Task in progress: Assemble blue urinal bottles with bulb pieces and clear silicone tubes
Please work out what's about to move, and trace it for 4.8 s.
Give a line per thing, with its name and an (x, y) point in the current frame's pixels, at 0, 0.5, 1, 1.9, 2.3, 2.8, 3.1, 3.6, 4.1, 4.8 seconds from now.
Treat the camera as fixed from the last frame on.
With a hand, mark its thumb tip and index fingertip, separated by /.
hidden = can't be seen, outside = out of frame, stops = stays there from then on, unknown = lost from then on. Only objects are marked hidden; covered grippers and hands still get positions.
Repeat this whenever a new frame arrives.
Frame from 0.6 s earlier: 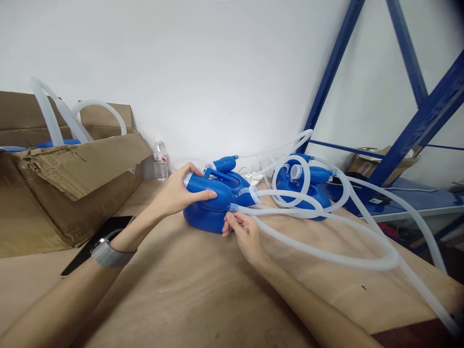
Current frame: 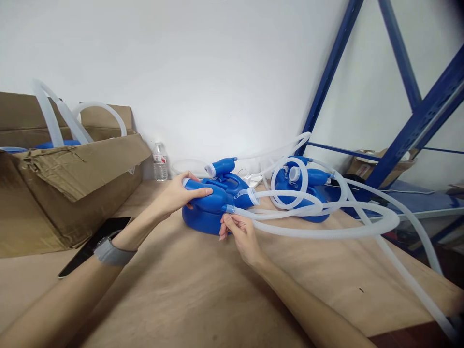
blue urinal bottle: (207, 219) (207, 219) (207, 219) (207, 219) (207, 209) (209, 213) (189, 229) (166, 250) (173, 244) (162, 251)
blue bulb piece with handle: (208, 196) (208, 195) (197, 180) (158, 171) (173, 181) (184, 179) (186, 183) (187, 196) (184, 202) (178, 211)
clear silicone tube: (377, 229) (384, 259) (381, 267) (364, 234) (351, 187) (256, 167) (229, 143) (209, 135) (206, 132) (196, 139)
left hand: (213, 190)/(198, 185) (213, 192)/(200, 180) (202, 177)/(190, 166) (165, 168)/(158, 145) (178, 174)/(165, 149) (190, 167)/(177, 151) (195, 169)/(190, 157) (202, 179)/(199, 163) unknown
right hand: (224, 213)/(220, 225) (223, 211)/(218, 222) (220, 212)/(214, 212) unknown

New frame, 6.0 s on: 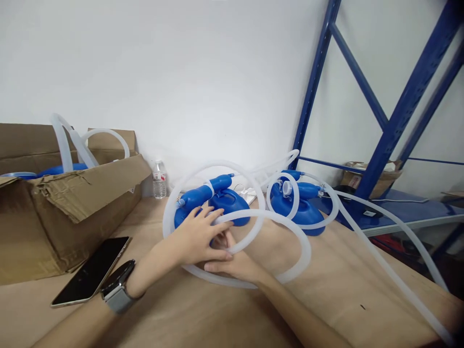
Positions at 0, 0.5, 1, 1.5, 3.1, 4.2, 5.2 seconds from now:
blue urinal bottle: (190, 218) (156, 207) (153, 203) (152, 200) (153, 197) (153, 201) (153, 201)
blue bulb piece with handle: (196, 197) (160, 186) (154, 182) stops
clear silicone tube: (214, 164) (183, 266) (170, 250) (172, 239) (173, 218) (146, 221) (146, 221)
blue urinal bottle: (232, 206) (232, 206) (232, 206) (225, 210) hidden (230, 257) (231, 250)
blue bulb piece with handle: (220, 183) (220, 183) (220, 183) (221, 185) hidden (216, 207) (217, 203)
clear silicone tube: (280, 163) (280, 163) (280, 163) (275, 166) hidden (276, 178) (276, 178)
translucent cap with tab: (207, 187) (207, 187) (207, 187) (208, 190) hidden (199, 212) (183, 259)
left hand: (230, 259)/(233, 227) (174, 228)/(178, 214) (156, 211)/(173, 198) (166, 205)/(174, 192) (165, 205)/(176, 192) (209, 216)/(205, 201) (187, 259)/(200, 254)
right hand: (205, 264)/(210, 223) (214, 286)/(193, 270) (234, 224)/(236, 206) (235, 204)/(238, 197) unknown

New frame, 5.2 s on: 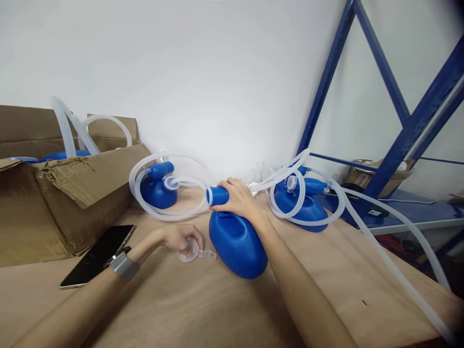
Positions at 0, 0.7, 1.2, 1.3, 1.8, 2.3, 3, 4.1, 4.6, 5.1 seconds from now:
blue urinal bottle: (238, 244) (237, 248) (246, 243) (244, 245) (248, 244) (246, 243) stops
blue bulb piece with handle: (223, 196) (221, 199) (227, 198) (227, 200) (231, 198) (226, 199) (226, 203) (226, 206) (230, 210) (233, 213)
clear silicone tube: (281, 175) (281, 175) (281, 175) (281, 175) (281, 175) (281, 175) (277, 167) (283, 175) (279, 171) (272, 163)
translucent cap with tab: (188, 250) (187, 231) stops
white plastic ring: (210, 196) (208, 200) (195, 204) (195, 210) (205, 230) stops
left hand: (192, 250)/(204, 245) (216, 207)/(210, 212) (202, 216)/(188, 217) (203, 221)/(191, 222) (217, 224)/(212, 204) (227, 206)/(221, 191) (222, 200)/(222, 201) (225, 215)/(220, 200) (232, 217)/(224, 209) (230, 211)/(228, 210)
right hand: (212, 208)/(218, 190) (212, 206)/(216, 191) (222, 209)/(222, 191) (222, 208)/(222, 191) (236, 206)/(245, 189) (235, 211)/(237, 197) (247, 195)/(238, 202) (245, 198)/(239, 202) (247, 199)/(243, 204) (250, 200)/(244, 203)

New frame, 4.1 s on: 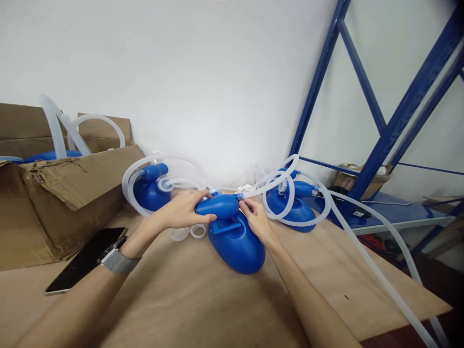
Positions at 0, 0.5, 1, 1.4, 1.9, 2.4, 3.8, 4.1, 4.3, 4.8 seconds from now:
blue bulb piece with handle: (219, 207) (223, 210) (226, 214) (221, 210) (218, 200) (211, 196) (161, 235) (167, 237) stops
clear silicone tube: (272, 178) (269, 174) (262, 166) (270, 170) (275, 160) (260, 162) (270, 195) stops
left hand: (218, 216)/(213, 201) (224, 217)/(217, 210) (223, 212)/(221, 211) (219, 216)/(216, 208) (222, 213)/(213, 207) (220, 204)/(207, 209) (160, 232)/(164, 223) (169, 225)/(170, 217) (198, 207)/(205, 199) (215, 195)/(218, 199)
right hand: (237, 200)/(232, 204) (239, 200)/(235, 205) (241, 201)/(237, 204) (242, 198)/(238, 197) (266, 161)/(251, 176) (263, 168)/(250, 183) (238, 199)/(236, 203) unknown

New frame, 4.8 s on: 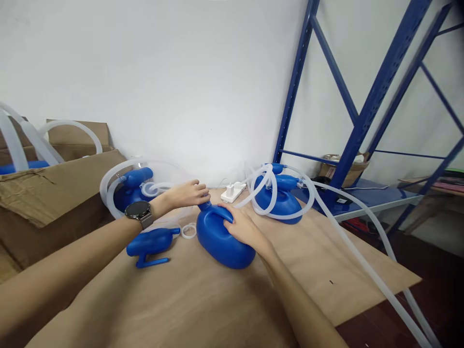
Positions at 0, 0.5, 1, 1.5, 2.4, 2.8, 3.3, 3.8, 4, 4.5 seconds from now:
blue urinal bottle: (225, 237) (231, 244) (234, 246) (241, 253) (259, 255) (257, 257) (254, 253) (249, 234) stops
white plastic ring: hidden hidden hidden (208, 202) (219, 211) (216, 213) (191, 235) (179, 262) (177, 262) (185, 262)
left hand: (202, 196)/(205, 200) (208, 191)/(210, 193) (208, 184)/(212, 189) (206, 174)/(209, 182) (226, 215)/(211, 220) (225, 218)/(207, 221) (191, 244)/(181, 248) (178, 266)/(178, 265) (180, 266)/(180, 262) (187, 269)/(194, 268)
right hand: (225, 221)/(216, 204) (233, 226)/(222, 208) (236, 228)/(225, 209) (244, 235)/(230, 215) (257, 235)/(244, 220) (254, 240)/(242, 223) (249, 235)/(239, 221) (199, 251)/(189, 247) (185, 250)/(177, 234) (188, 247)/(177, 242)

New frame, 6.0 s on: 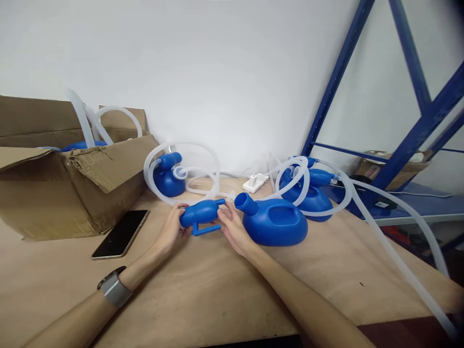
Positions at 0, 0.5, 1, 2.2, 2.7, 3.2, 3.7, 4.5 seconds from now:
blue urinal bottle: (275, 222) (275, 222) (275, 222) (275, 222) (275, 222) (275, 222) (263, 225) (249, 235)
blue bulb piece with handle: (201, 214) (212, 228) (224, 225) (187, 232) stops
white plastic ring: hidden hidden hidden (223, 232) (228, 231) (229, 192) (231, 199) hidden
left hand: (184, 208)/(189, 207) (196, 208)/(208, 213) (211, 204)/(222, 203) (219, 228)/(230, 212) (237, 238)/(235, 226) (232, 201)/(231, 187) (240, 210)/(237, 193) (226, 179)/(248, 201)
right hand: (218, 209)/(219, 197) (217, 218)/(214, 212) (225, 213)/(219, 214) (228, 218)/(216, 211) (222, 211)/(216, 208) (252, 202)/(259, 179) (245, 220)/(244, 202) (231, 229)/(234, 211)

